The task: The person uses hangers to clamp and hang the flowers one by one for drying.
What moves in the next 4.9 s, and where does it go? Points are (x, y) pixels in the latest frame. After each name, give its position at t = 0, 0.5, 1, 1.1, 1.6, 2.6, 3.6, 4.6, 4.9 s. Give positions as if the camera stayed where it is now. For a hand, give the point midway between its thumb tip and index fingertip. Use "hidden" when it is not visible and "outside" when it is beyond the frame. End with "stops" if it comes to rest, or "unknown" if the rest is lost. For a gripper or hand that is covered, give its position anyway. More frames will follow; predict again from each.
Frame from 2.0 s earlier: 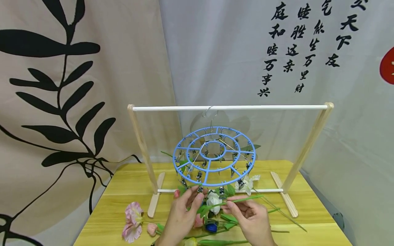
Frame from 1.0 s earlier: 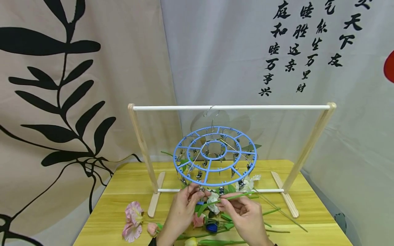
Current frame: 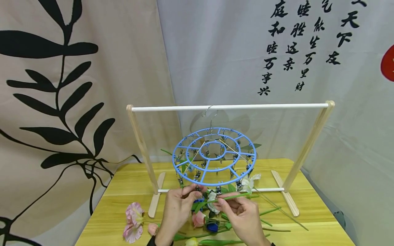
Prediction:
yellow tulip: (218, 242) (218, 242) (218, 242) (218, 242) (218, 242) (218, 242) (222, 243) (219, 228) (218, 226)
left hand: (202, 188) (202, 189) (203, 189) (203, 189) (201, 190) (185, 182) (177, 185) (206, 219) (211, 224)
right hand: (217, 199) (214, 199) (215, 199) (215, 200) (212, 201) (221, 223) (228, 241) (224, 228) (222, 226)

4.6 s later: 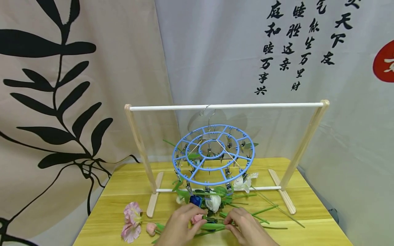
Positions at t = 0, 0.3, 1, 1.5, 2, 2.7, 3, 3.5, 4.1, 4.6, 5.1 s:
yellow tulip: (217, 226) (216, 224) (218, 221) (222, 210) (227, 209) (232, 206) (231, 205) (226, 203) (219, 200) stops
left hand: (205, 217) (209, 222) (211, 221) (213, 213) (219, 208) (225, 196) (220, 192) (209, 185) (208, 189) (205, 191) (201, 188)
right hand: (222, 226) (220, 224) (219, 220) (227, 213) (236, 202) (238, 200) (234, 198) (228, 198) (221, 198) (219, 199) (221, 196)

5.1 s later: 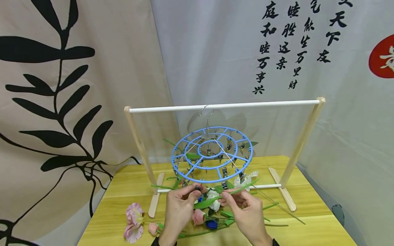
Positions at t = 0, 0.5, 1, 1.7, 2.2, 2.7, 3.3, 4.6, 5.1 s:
yellow tulip: (217, 198) (210, 193) (207, 191) (208, 190) (175, 174) stops
left hand: (201, 187) (202, 186) (202, 186) (203, 189) (197, 187) (187, 184) (178, 179) (180, 181) (179, 191)
right hand: (221, 194) (213, 195) (211, 194) (211, 197) (212, 200) (221, 207) (225, 209) (231, 220) (229, 215)

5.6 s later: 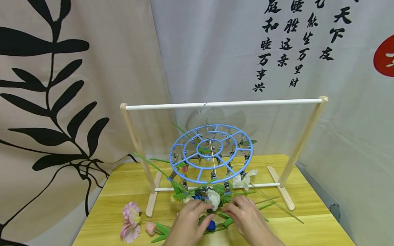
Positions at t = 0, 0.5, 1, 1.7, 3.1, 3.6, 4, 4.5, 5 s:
pink rose: (219, 212) (218, 211) (217, 209) (221, 206) (215, 194) (214, 194) (214, 194) (212, 194) (210, 194)
left hand: (211, 212) (213, 216) (209, 212) (209, 212) (199, 186) stops
right hand: (223, 213) (220, 213) (221, 209) (228, 201) (217, 195) (215, 195) (215, 195) (214, 194) (211, 193)

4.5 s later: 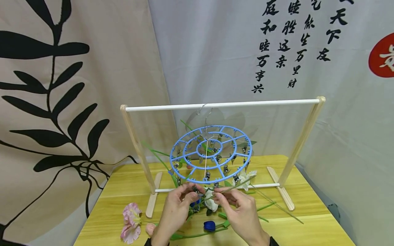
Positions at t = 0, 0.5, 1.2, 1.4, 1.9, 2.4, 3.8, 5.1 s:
pink rose: (212, 194) (209, 195) (209, 198) (209, 198) (208, 197) (180, 199) stops
left hand: (199, 189) (197, 187) (198, 187) (198, 187) (199, 190) (191, 186) (173, 178) (188, 229)
right hand: (213, 194) (211, 194) (210, 194) (211, 193) (210, 194) (208, 198) (218, 222) (219, 225)

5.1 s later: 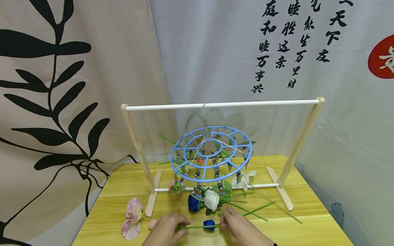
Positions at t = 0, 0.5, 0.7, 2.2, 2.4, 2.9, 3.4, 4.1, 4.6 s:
pink tulip: (205, 227) (205, 215) (204, 209) (216, 205) (217, 204) (215, 202) (212, 202) (210, 203) (208, 201)
left hand: (187, 228) (187, 221) (190, 217) (206, 193) (203, 190) (204, 187) (204, 187) (203, 192) (199, 189)
right hand: (219, 225) (221, 210) (222, 201) (226, 196) (227, 195) (224, 193) (220, 194) stops

